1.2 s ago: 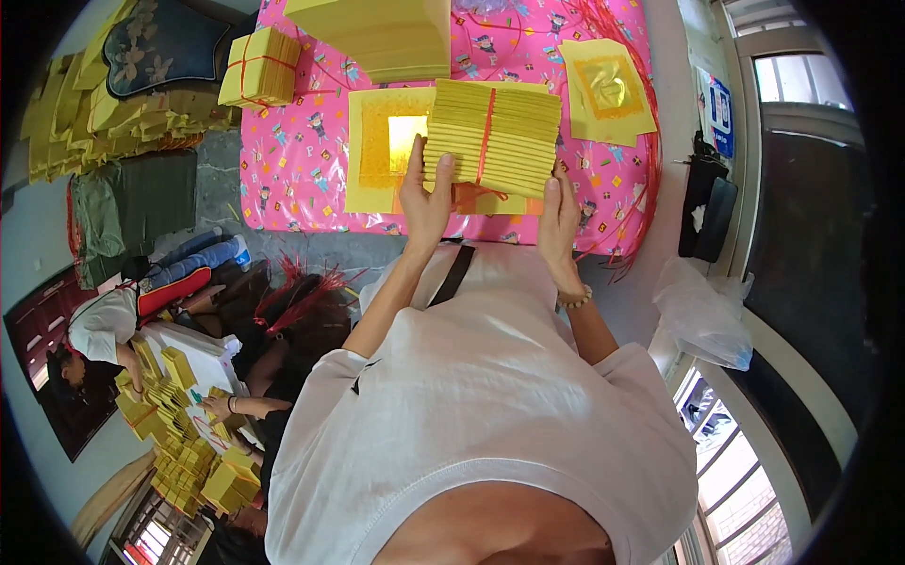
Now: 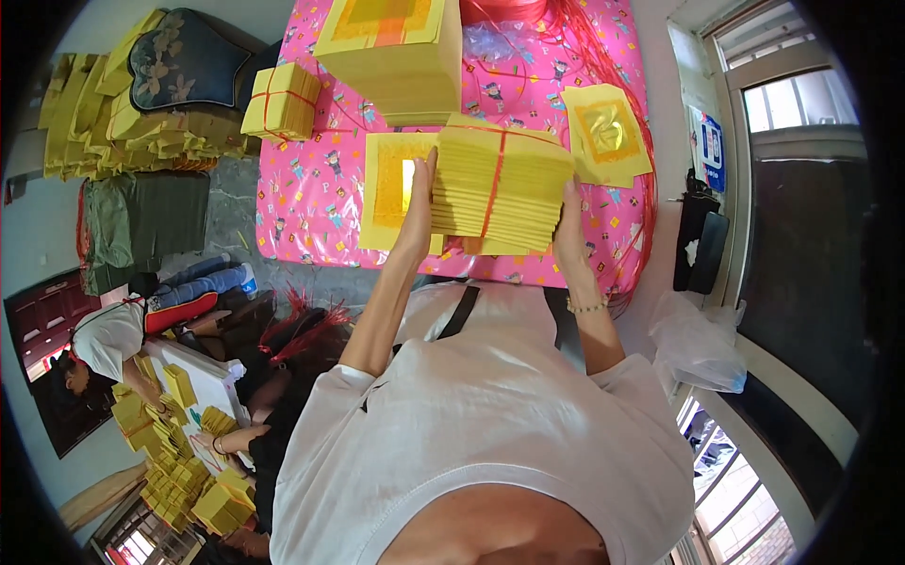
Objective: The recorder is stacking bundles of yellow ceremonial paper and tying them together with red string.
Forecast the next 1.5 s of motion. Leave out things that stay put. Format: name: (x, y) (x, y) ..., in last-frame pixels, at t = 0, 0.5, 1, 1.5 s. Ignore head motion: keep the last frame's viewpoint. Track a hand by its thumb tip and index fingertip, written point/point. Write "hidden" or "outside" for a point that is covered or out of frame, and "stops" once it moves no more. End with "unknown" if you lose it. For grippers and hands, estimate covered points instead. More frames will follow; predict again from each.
yellow paper bundle tied with red string: (501, 184) (503, 206) (501, 183) (501, 192)
left hand: (415, 162)/(434, 155) (442, 194)/(444, 175) (481, 235)/(439, 172) (472, 190)/(431, 156)
right hand: (573, 181)/(552, 163) (554, 206)/(559, 178) (540, 236)/(562, 190) (548, 179)/(563, 155)

